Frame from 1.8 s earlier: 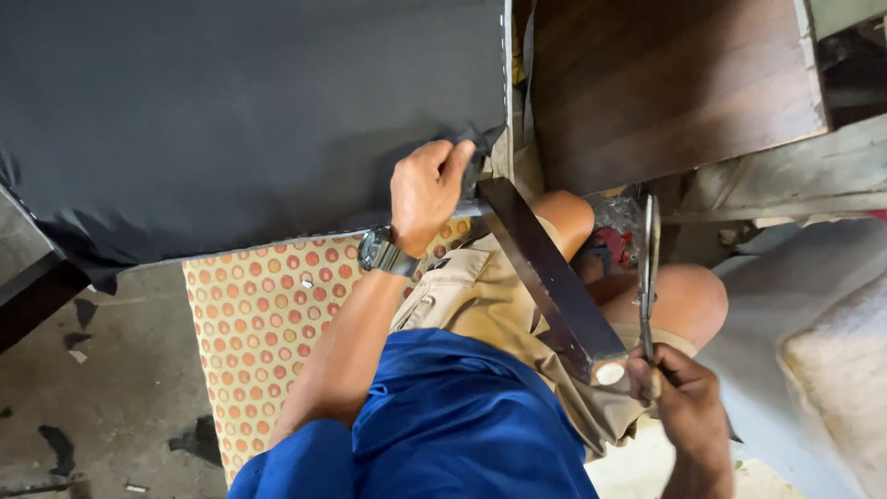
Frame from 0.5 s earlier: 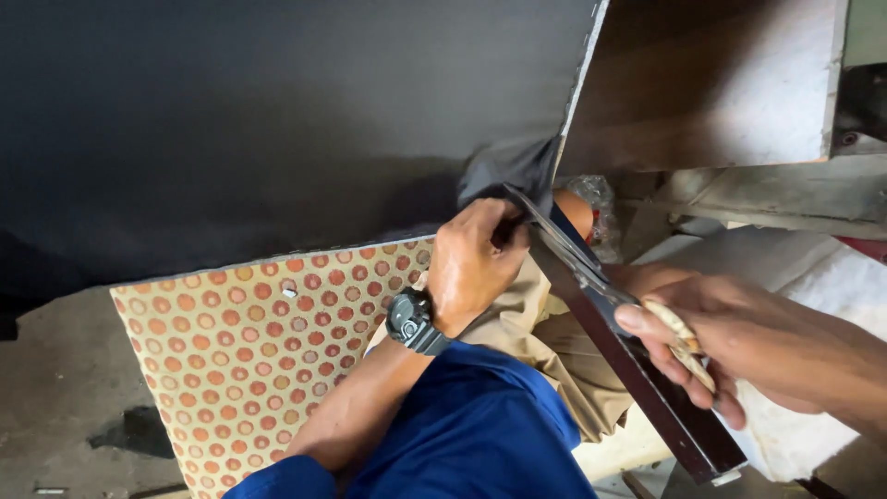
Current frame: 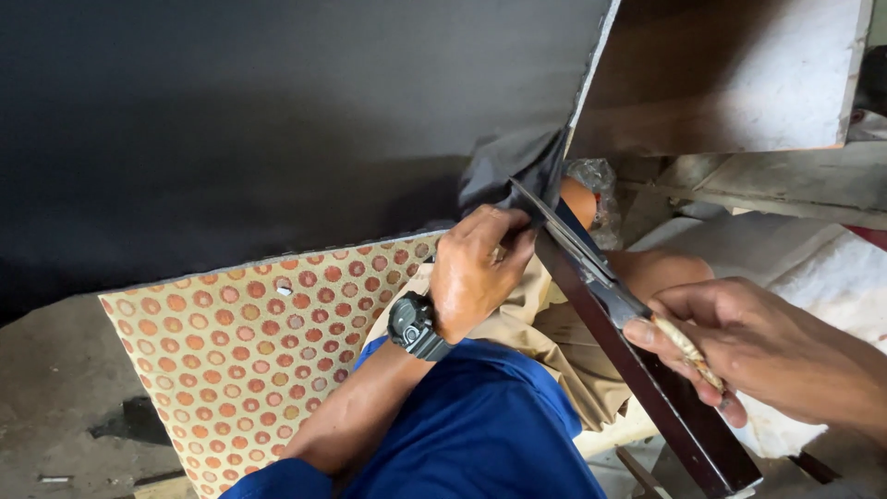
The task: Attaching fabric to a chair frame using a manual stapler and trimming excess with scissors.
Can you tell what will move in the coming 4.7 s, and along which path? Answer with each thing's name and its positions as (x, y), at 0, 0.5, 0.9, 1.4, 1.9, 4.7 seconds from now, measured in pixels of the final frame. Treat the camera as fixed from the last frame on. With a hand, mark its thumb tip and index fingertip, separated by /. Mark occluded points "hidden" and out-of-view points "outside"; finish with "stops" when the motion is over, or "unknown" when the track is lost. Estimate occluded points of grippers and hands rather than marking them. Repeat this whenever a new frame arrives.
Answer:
left hand: (527, 230)/(526, 224) (531, 235)/(533, 229) (527, 247)/(531, 243) (511, 253)/(513, 257) (512, 250)/(496, 227) (552, 203)/(561, 201)
right hand: (625, 332)/(678, 362) (636, 329)/(691, 356) (634, 334)/(690, 362) (625, 332)/(690, 354) (627, 338)/(698, 355) (831, 285)/(803, 279)

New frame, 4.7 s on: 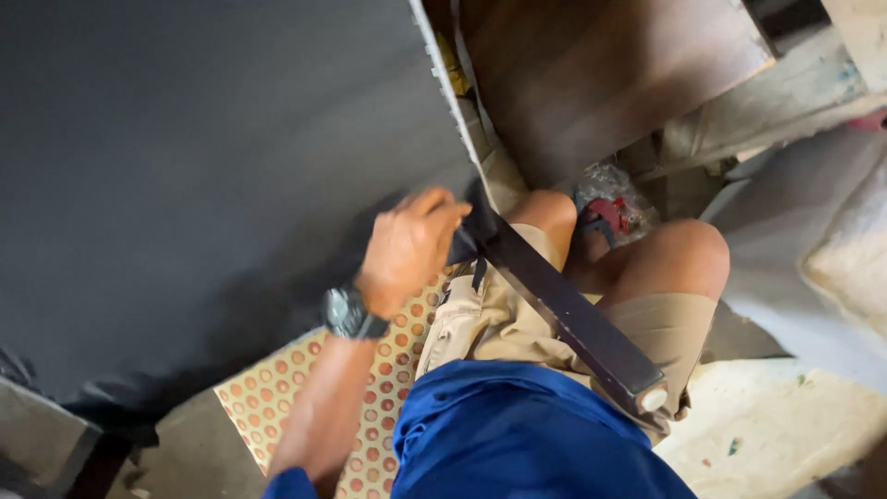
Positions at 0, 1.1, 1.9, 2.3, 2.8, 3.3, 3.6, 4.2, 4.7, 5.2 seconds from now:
left hand: (458, 220)/(467, 216) (490, 186)/(480, 199) (478, 190)/(473, 193) (479, 186)/(477, 187) (482, 197)/(477, 185) (472, 176)/(466, 196) (470, 180)/(466, 196) (459, 184)/(465, 187) (456, 183)/(464, 195) (473, 193)/(474, 201)
right hand: (876, 185)/(846, 193) (491, 197)/(498, 198) (491, 195)/(491, 194) (490, 196)/(486, 194) (492, 198)/(487, 190) (501, 193)/(487, 163) (489, 177)/(486, 183) (488, 182)/(483, 167) (491, 187)/(486, 164) (482, 179)/(503, 201)

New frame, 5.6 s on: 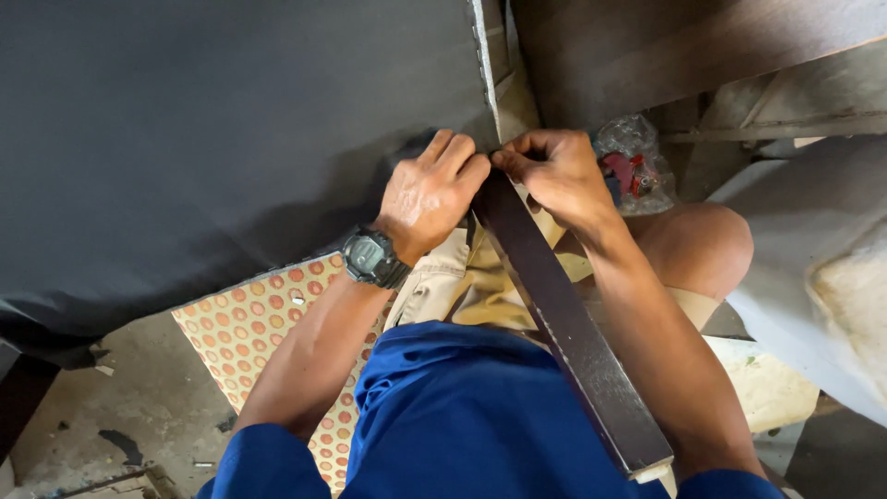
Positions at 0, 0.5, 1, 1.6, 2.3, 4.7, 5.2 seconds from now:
left hand: (479, 154)/(471, 176) (467, 161)/(462, 174) (469, 166)/(465, 179) (469, 148)/(460, 155) (478, 148)/(468, 136) (478, 151)/(460, 157) (469, 164)/(450, 173)
right hand: (496, 155)/(500, 160) (500, 155)/(503, 157) (502, 154)/(503, 158) (506, 161)/(512, 173) (494, 153)/(510, 166) unknown

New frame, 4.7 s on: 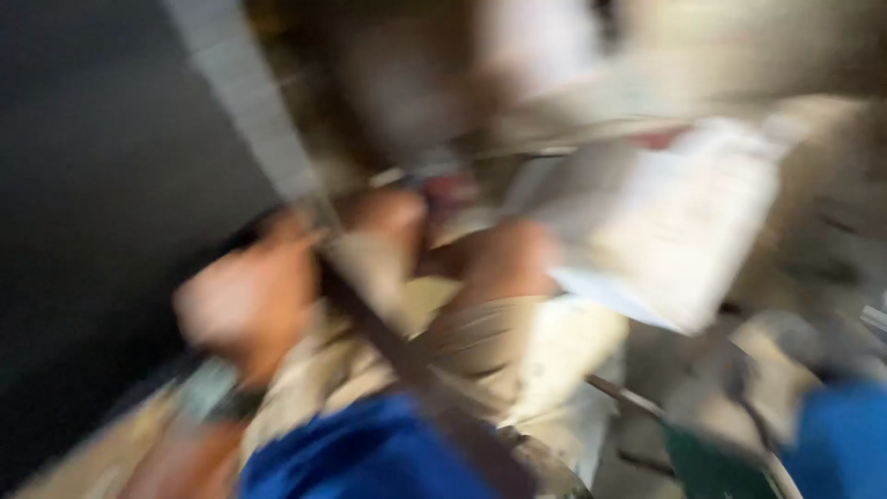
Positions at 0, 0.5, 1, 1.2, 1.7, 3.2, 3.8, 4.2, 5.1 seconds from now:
metal staple gun: hidden outside (639, 238) (401, 241) (365, 233) (416, 226) (363, 221) (361, 223) (369, 217)
left hand: (292, 239)/(274, 248) (290, 242)/(270, 259) (292, 236)/(287, 231) (292, 256)/(292, 241) (287, 256)/(288, 235) (277, 251)/(287, 248) (282, 252)/(287, 240) (281, 253)/(289, 243) (274, 259)/(285, 248)

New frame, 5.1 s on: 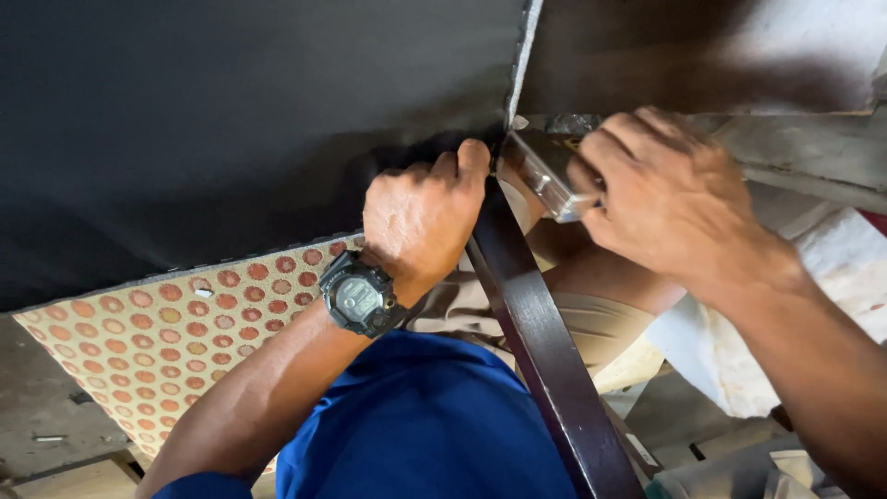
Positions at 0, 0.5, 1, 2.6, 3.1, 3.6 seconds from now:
metal staple gun: (557, 173) (552, 160) (598, 191) (507, 429) (377, 462) (362, 440)
wooden chair with black fabric: (263, 139) (263, 139) (263, 139) outside outside outside
left hand: (440, 173)/(461, 168) (452, 168)/(465, 160) (453, 170)/(465, 166) (557, 161)/(543, 184) (511, 143)/(507, 141) (422, 175)/(427, 168)
right hand: (580, 176)/(599, 158) (585, 170)/(604, 160) (641, 184)/(640, 206) (497, 444)/(509, 450) (365, 465)/(389, 439) (347, 467)/(380, 456)

